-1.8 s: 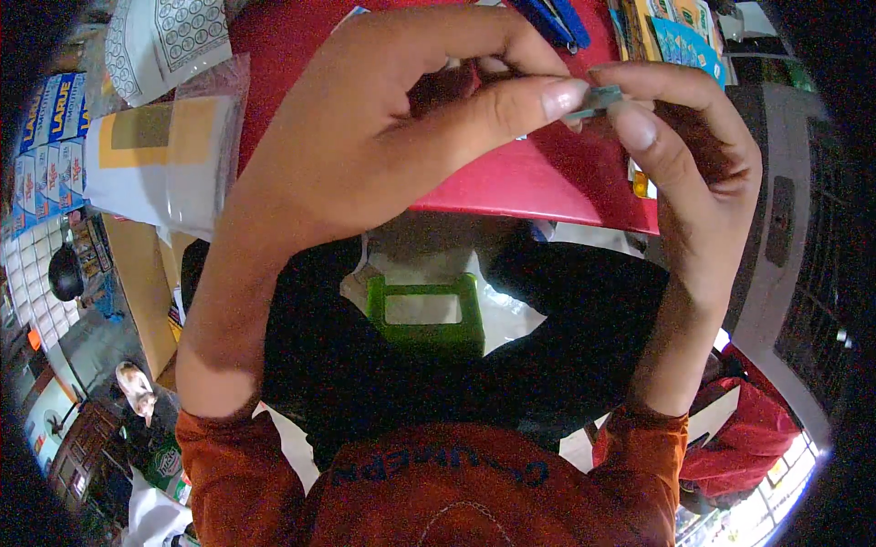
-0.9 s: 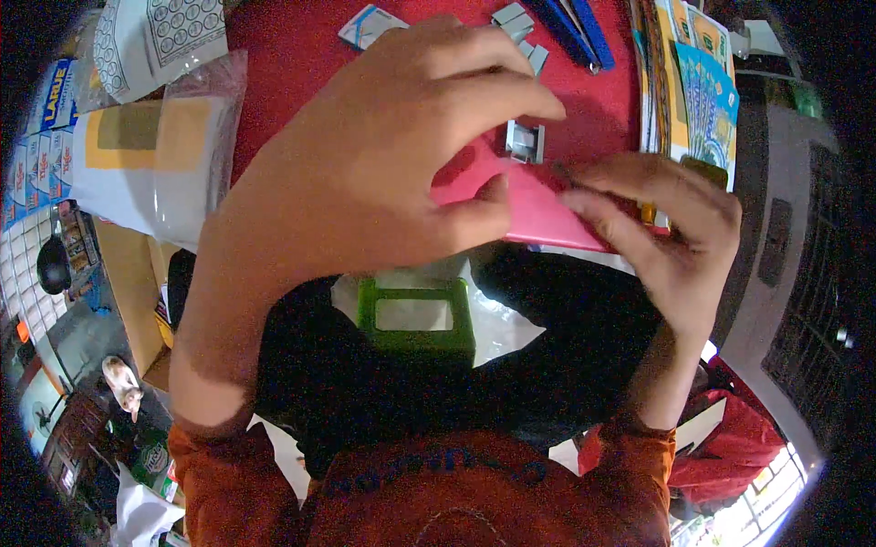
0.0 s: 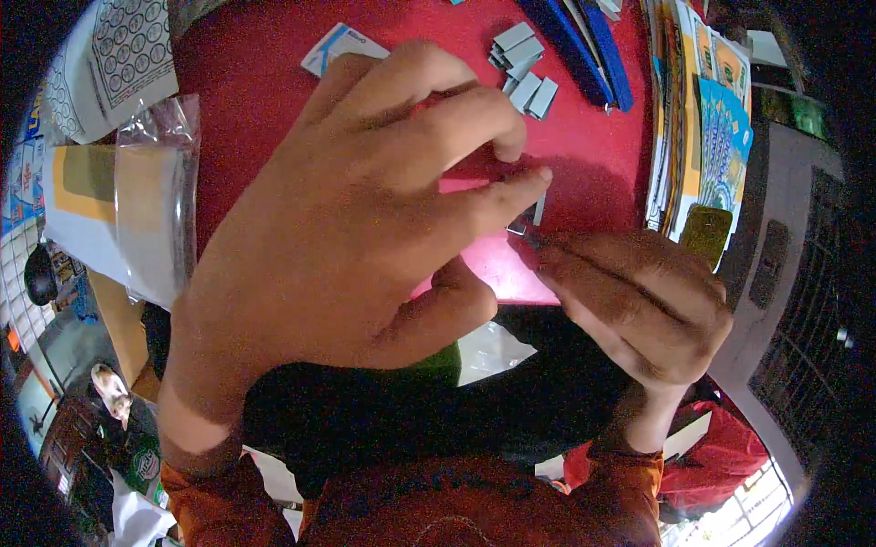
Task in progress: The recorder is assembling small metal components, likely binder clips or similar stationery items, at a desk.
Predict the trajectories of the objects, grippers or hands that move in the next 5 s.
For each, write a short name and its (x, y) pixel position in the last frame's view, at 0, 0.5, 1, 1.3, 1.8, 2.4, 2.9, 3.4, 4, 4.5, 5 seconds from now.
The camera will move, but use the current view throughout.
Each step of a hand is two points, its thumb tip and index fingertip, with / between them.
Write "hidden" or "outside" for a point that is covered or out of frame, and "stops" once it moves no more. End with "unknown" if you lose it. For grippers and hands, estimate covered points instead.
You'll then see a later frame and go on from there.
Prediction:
silver staple strip: (532, 237) (529, 234) (531, 235) (533, 237) (536, 229) (539, 228) (535, 223) stops
left hand: (500, 297)/(533, 176) (460, 271)/(532, 185) (443, 268)/(539, 180) (426, 252)/(519, 168) (447, 284)/(524, 182) (444, 248)/(531, 162) (454, 225)/(510, 156) (437, 230)/(488, 153) (445, 219)/(480, 162) (459, 214)/(488, 160) (463, 217)/(495, 164)
right hand: (564, 301)/(561, 260) (553, 290)/(552, 248) (557, 285)/(559, 249) (562, 283)/(567, 245) (563, 269)/(570, 231) (556, 249)/(574, 219) (543, 243)/(558, 207) (541, 238)/(565, 177) (546, 236)/(561, 176) (547, 236)/(559, 176) (549, 236)/(562, 170)

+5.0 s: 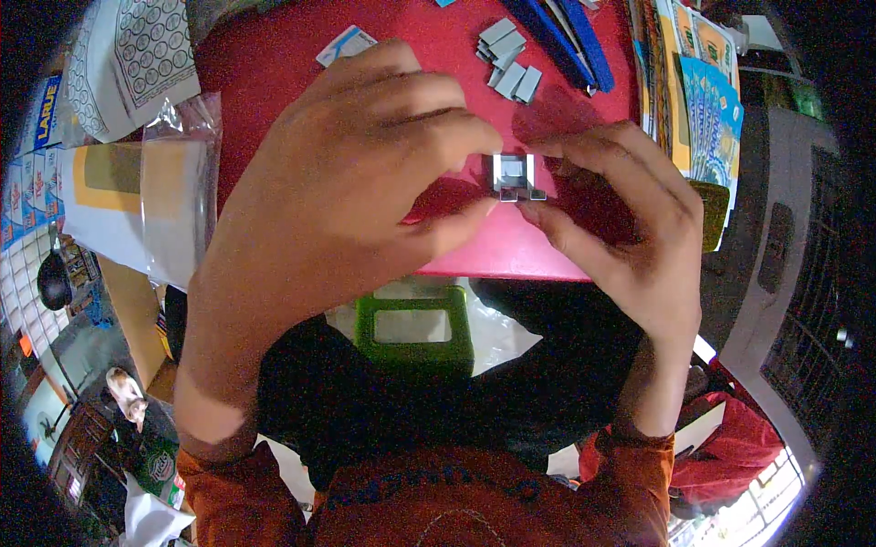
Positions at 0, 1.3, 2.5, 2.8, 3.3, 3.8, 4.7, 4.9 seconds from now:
silver staple strip: (527, 85) (527, 87) (518, 120) (517, 121) (504, 140) (502, 143) (502, 150) (502, 150)
silver staple strip: (511, 79) (511, 79) (511, 79) (511, 79) (511, 79) (511, 79) (532, 100) (531, 98)
left hand: (462, 198)/(487, 146) (462, 185)/(475, 112) (469, 193)/(476, 152) (472, 189)/(480, 150) (467, 191)/(472, 148) (465, 193)/(461, 152) (463, 194)/(487, 130) (464, 193)/(487, 137)
right hand: (546, 215)/(553, 150) (560, 104)/(559, 67) (553, 135)/(552, 112) (550, 141)/(549, 118) (541, 153)/(536, 129) (540, 153)/(529, 130) (571, 121)/(563, 81) (569, 126)/(562, 78)

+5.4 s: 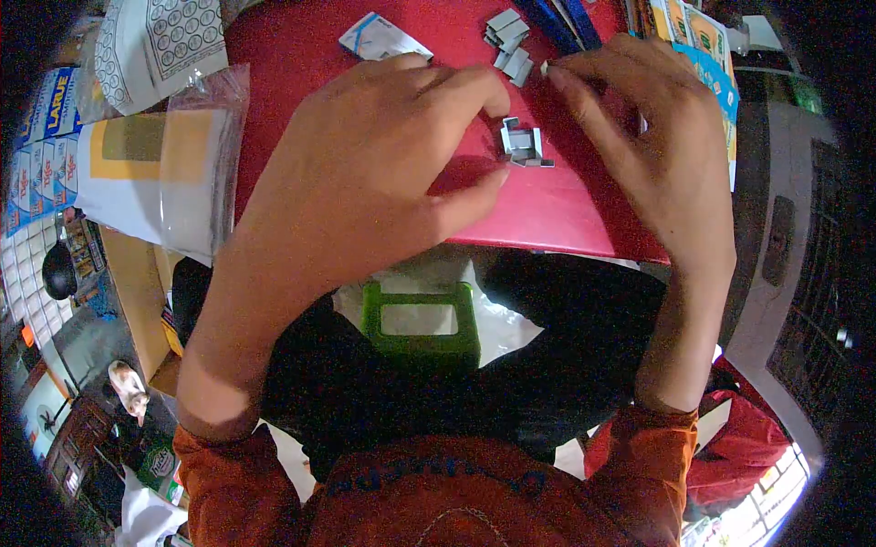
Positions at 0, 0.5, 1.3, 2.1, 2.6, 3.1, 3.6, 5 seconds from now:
silver staple strip: (545, 70) (552, 67) (528, 72) (552, 102) (553, 116) (540, 109) (534, 124) (547, 129)
right hand: (570, 94)/(570, 65) (576, 93)/(580, 65) (562, 93)/(565, 59) (580, 126)/(563, 91) (588, 133)/(567, 99) (579, 127)/(562, 94) (574, 142)/(565, 110) (579, 186)/(534, 92)

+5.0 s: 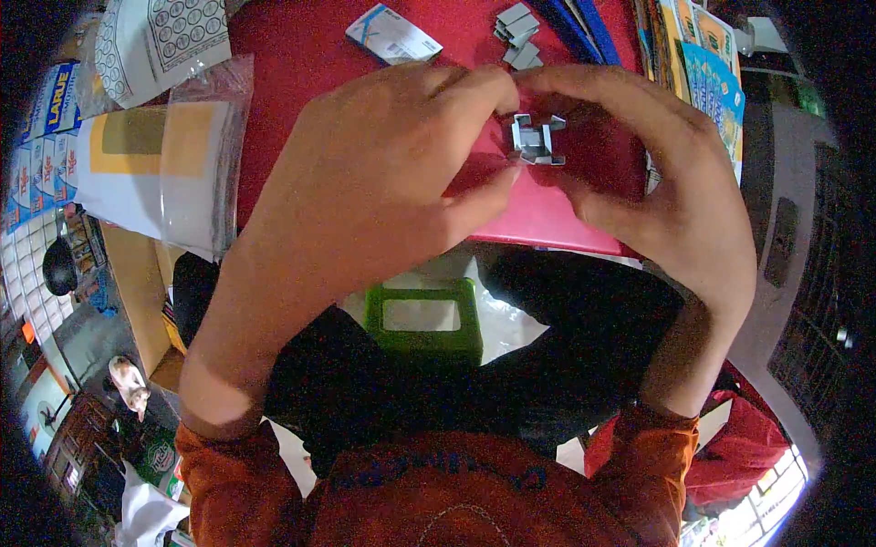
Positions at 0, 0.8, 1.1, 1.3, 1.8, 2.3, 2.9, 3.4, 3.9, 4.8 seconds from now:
left hand: (491, 165)/(502, 108) (498, 167)/(510, 114) (500, 168)/(513, 109) (497, 167)/(514, 108) (502, 174)/(518, 112) (505, 176)/(522, 112) (500, 169)/(508, 111) (496, 167)/(506, 112) (499, 166)/(505, 113) (493, 173)/(504, 115)
right hand: (587, 180)/(543, 84) (574, 174)/(517, 50) (574, 179)/(521, 55) (575, 179)/(518, 55) (570, 178)/(517, 51) (578, 188)/(518, 58) (581, 186)/(512, 57) (577, 186)/(513, 54) (569, 180)/(510, 51) (573, 179)/(512, 58)

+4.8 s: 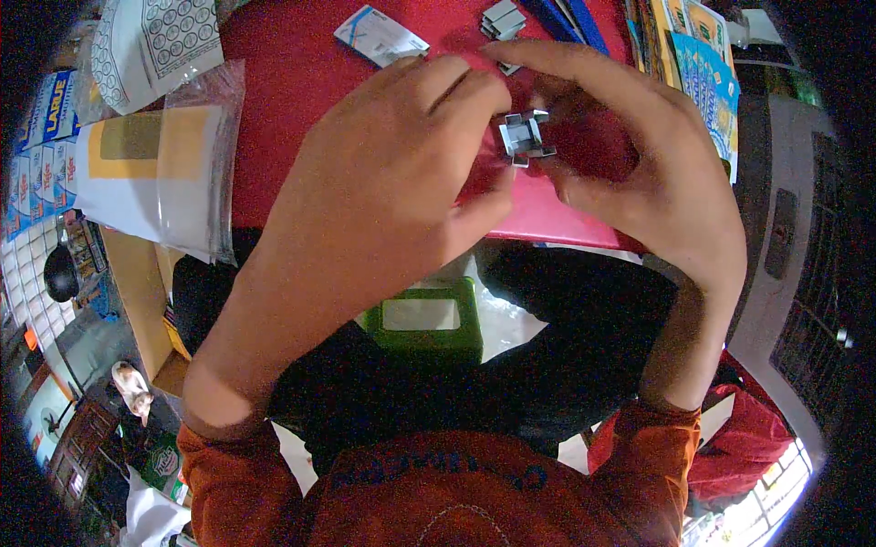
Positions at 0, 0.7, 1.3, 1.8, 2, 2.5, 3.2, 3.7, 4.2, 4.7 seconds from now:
silver staple strip: hidden hidden hidden hidden (517, 63) (517, 63) (553, 69) (557, 87) stops
silver staple strip: hidden hidden hidden hidden (507, 53) (518, 50) (561, 68) (598, 72) (604, 146) (592, 142)
left hand: (485, 168)/(494, 111) (494, 163)/(501, 107) (497, 170)/(503, 107) (495, 170)/(501, 108) (495, 172)/(500, 107) (485, 175)/(498, 106) (479, 161)/(459, 142) (502, 146)/(480, 118) (485, 175)/(485, 138) (490, 180)/(487, 147)
right hand: (565, 172)/(500, 55) (567, 172)/(503, 54) (566, 175)/(503, 51) (565, 171)/(504, 55) (587, 164)/(531, 48) (557, 90)/(552, 60) (583, 93)/(587, 71) (608, 88)/(604, 68) (628, 156)/(609, 130) (583, 166)/(589, 125)

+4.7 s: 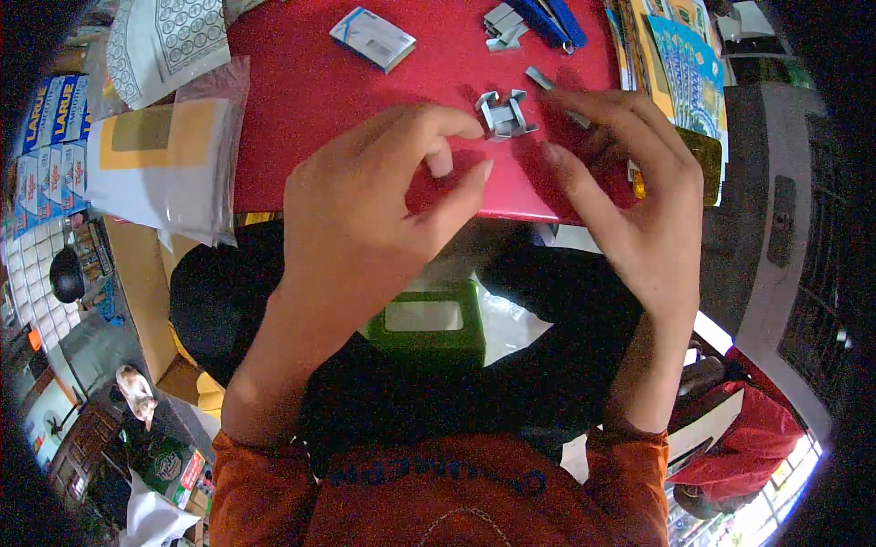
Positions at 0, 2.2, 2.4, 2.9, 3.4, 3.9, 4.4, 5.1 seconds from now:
silver staple strip: (578, 119) (578, 119) (578, 119) (569, 118) (561, 117) (553, 116) (545, 149) (541, 111)
left hand: (476, 167)/(471, 133) (484, 154)/(473, 130) (483, 154)/(471, 134) (481, 156)/(473, 135) (483, 159)/(474, 137) (475, 155)/(469, 135) (512, 165)/(526, 136) (487, 149)/(476, 36)
right hand: (568, 149)/(572, 109) (546, 148)/(554, 118) (541, 149)/(550, 117) (541, 148)/(557, 123) (549, 152)/(560, 125) (592, 137)/(599, 116) (581, 167)/(574, 123) (579, 124)/(567, 97)

